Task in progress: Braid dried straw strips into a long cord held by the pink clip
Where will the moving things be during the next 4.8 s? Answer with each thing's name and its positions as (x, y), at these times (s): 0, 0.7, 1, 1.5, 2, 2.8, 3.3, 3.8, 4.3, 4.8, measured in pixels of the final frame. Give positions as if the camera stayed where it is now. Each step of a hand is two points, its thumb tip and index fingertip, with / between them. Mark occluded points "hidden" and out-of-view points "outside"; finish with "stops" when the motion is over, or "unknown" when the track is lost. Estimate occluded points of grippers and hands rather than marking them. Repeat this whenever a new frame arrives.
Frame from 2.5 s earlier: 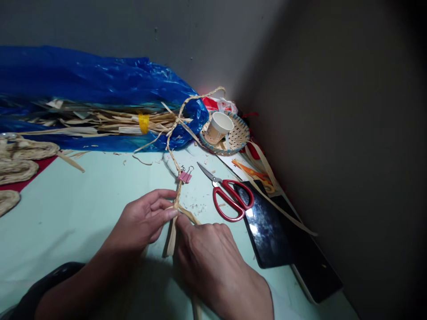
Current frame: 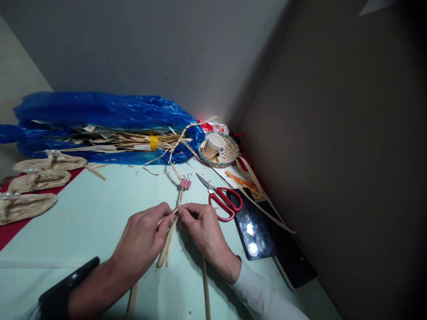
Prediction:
left hand: (173, 213)/(173, 224) (176, 223)/(179, 230) (174, 226)/(181, 225) (178, 217)/(180, 222) (190, 208)/(183, 213) (187, 215)/(179, 223) (184, 212)/(180, 219) (182, 214)/(179, 220) (176, 213)/(174, 223) (183, 239)/(190, 230)
right hand: (178, 209)/(179, 226) (181, 211)/(184, 227) (179, 211)/(178, 224) (182, 210)/(178, 223) (183, 212)/(179, 227) (186, 235)/(182, 235) (186, 213)/(182, 211) (178, 214)/(179, 232) (180, 213)/(179, 224) (180, 216)/(178, 223)

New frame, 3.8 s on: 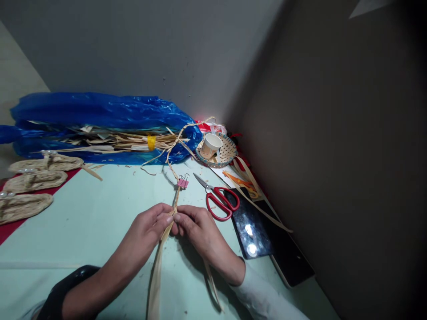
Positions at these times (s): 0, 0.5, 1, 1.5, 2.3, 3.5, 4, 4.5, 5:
left hand: (179, 213)/(176, 219) (172, 212)/(171, 223) (180, 239)/(186, 229) (186, 212)/(181, 217) (182, 214)/(178, 222) (172, 222)/(173, 235) (177, 212)/(178, 216) (184, 219)/(179, 223) (180, 218)/(176, 223)
right hand: (175, 214)/(175, 232) (177, 213)/(176, 223) (177, 215)/(174, 222) (177, 216)/(172, 224) (175, 235)/(169, 234) (176, 216)/(171, 232) (175, 217)/(171, 231) (186, 222)/(186, 236) (170, 243)/(167, 241)

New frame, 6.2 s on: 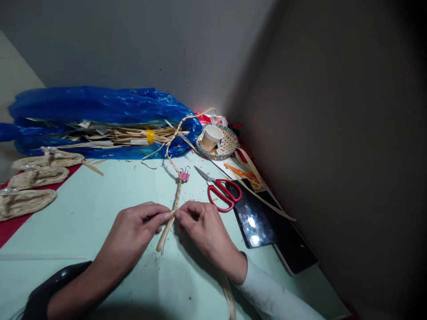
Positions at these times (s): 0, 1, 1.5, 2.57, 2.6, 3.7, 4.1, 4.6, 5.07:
left hand: (174, 213)/(175, 220) (178, 235)/(181, 229) (184, 213)/(178, 223) (178, 217)/(182, 217) (178, 217)/(182, 216) (173, 239)/(185, 232) (175, 241)/(184, 230) (186, 212)/(185, 213) (183, 215)/(182, 217)
right hand: (176, 211)/(177, 228) (175, 214)/(175, 230) (181, 214)/(173, 233) (178, 209)/(174, 218) (176, 209)/(172, 222) (173, 213)/(172, 222) (174, 216)/(172, 224) (175, 216)/(176, 226) (181, 214)/(173, 230)

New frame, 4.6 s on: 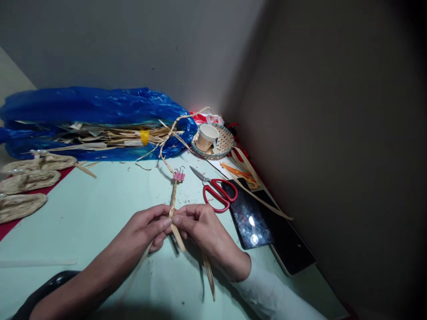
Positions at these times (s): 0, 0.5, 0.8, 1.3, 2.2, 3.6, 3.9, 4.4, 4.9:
long straw strip: (256, 197) (256, 197) (256, 197) (256, 185) (264, 186) (184, 246) (184, 246) (176, 280) hidden
right hand: (166, 218)/(168, 228) (174, 216)/(166, 233) (178, 220)/(176, 233) (247, 181)/(244, 182) (258, 170)/(255, 177) (198, 274)/(184, 260) (195, 271)/(185, 262) (180, 223)/(182, 241) (165, 249)/(165, 261)

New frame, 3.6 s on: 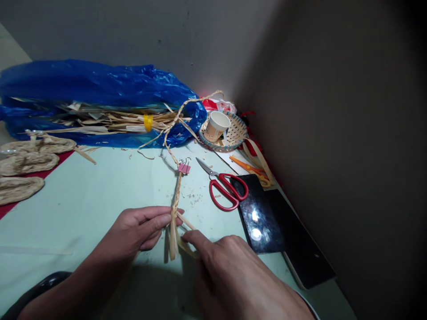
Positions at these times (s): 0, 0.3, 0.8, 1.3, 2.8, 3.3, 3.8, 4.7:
long straw strip: (187, 246) (186, 247) (175, 291) hidden hidden hidden hidden hidden
left hand: (180, 214)/(182, 215) (178, 214)/(180, 219) (178, 222)/(182, 218) (179, 220)/(180, 231) (171, 224)/(166, 213) (168, 241)/(172, 251) (172, 243)/(173, 256) (186, 230)/(174, 239)
right hand: (201, 280)/(185, 262) (198, 277)/(187, 265) (183, 222)/(184, 241) (165, 250)/(164, 262) (168, 222)/(168, 235) (175, 222)/(171, 236) (170, 228)/(163, 237) (184, 240)/(178, 245)

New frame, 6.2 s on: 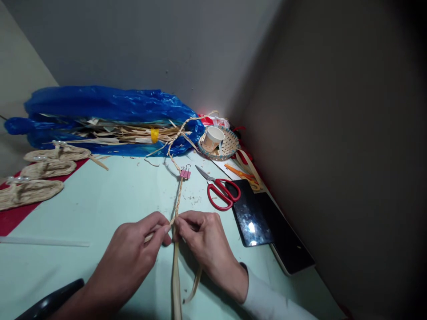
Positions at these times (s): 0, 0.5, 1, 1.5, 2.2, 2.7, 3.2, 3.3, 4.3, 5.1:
left hand: (172, 223)/(170, 238) (174, 230)/(178, 238) (188, 224)/(184, 228) (185, 220)/(178, 219) (186, 224)/(172, 234) (181, 222)/(171, 236) (181, 229)/(174, 242) (179, 229)/(171, 247) (173, 249)/(180, 244) (182, 224)/(177, 231)
right hand: (176, 219)/(174, 240) (176, 220)/(173, 236) (177, 218)/(177, 242) (182, 222)/(171, 236) (183, 230)/(181, 245) (173, 250)/(171, 253) (174, 222)/(174, 234) (174, 220)/(176, 232) (175, 228)/(170, 239) (177, 229)/(173, 236)

